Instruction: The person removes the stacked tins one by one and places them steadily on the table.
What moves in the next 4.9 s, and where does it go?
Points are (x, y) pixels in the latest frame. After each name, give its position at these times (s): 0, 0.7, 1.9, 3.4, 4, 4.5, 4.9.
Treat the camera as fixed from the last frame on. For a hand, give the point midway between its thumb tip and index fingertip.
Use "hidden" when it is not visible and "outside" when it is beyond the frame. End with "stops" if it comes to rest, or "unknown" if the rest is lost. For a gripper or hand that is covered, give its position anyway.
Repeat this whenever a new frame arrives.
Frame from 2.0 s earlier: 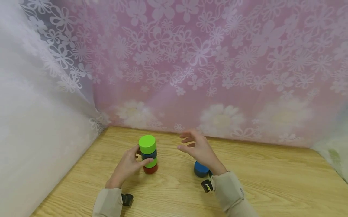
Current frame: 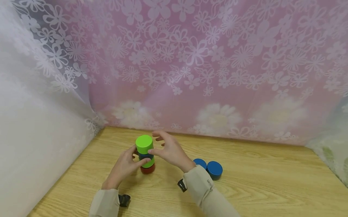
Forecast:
green round tin: (144, 144) (145, 144) (156, 143) (181, 145) (193, 146) (197, 145) (205, 146)
right hand: (154, 141) (148, 143) (159, 143) (184, 144) (195, 146) (200, 145) (207, 145)

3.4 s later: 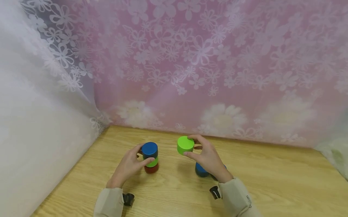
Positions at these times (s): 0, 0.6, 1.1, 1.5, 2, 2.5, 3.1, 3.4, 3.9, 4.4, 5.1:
green round tin: (185, 145) (198, 146) (202, 146) (210, 147) (218, 149) (223, 152) (232, 157) (234, 160) (236, 163) (236, 168) (235, 174)
right hand: (188, 145) (199, 146) (204, 145) (212, 146) (220, 148) (225, 151) (234, 156) (236, 159) (238, 163) (239, 168) (237, 173)

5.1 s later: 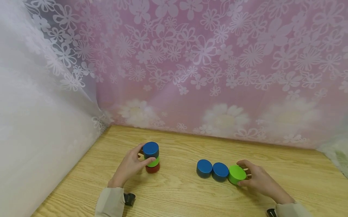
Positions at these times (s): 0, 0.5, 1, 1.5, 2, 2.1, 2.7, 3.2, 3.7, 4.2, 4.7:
left hand: (156, 150) (157, 150) (157, 150) (157, 150) (158, 156) stops
right hand: (239, 174) (238, 167) (228, 148) (213, 142) (202, 141) (201, 141) (189, 142) (179, 144) (170, 149) (163, 148) (159, 149)

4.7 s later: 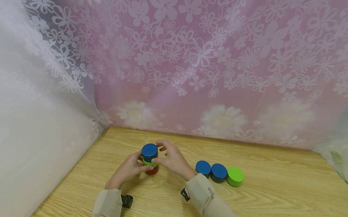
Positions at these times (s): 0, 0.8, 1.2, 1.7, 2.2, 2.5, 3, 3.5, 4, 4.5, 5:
blue round tin: (150, 152) (149, 152) (150, 152) (159, 150) (166, 151) (171, 151) (179, 152) (188, 152) (195, 153) (202, 154) (211, 153)
right hand: (157, 150) (154, 150) (154, 150) (162, 149) (170, 149) (174, 150) (181, 151) (190, 150) (197, 151) (204, 153) (214, 151)

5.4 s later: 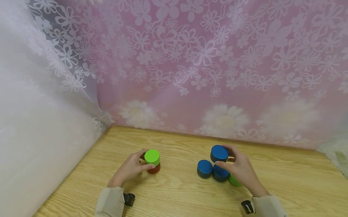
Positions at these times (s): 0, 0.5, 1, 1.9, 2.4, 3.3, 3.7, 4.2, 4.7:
blue round tin: (219, 154) (225, 156) (230, 158) (238, 160) (246, 163) (253, 169) (255, 170) (256, 172) (256, 178)
right hand: (221, 152) (227, 155) (232, 157) (240, 159) (248, 161) (255, 167) (257, 169) (259, 171) (258, 177)

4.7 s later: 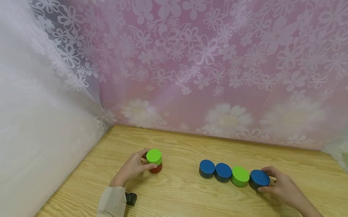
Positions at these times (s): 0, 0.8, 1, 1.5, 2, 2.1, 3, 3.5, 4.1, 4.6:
left hand: (159, 157) (160, 157) (159, 157) (159, 157) (159, 158) (159, 159) (158, 165) stops
right hand: (261, 178) (262, 168) (261, 160) (246, 148) (223, 145) (220, 145) (194, 145) (184, 148) (173, 150) (168, 151)

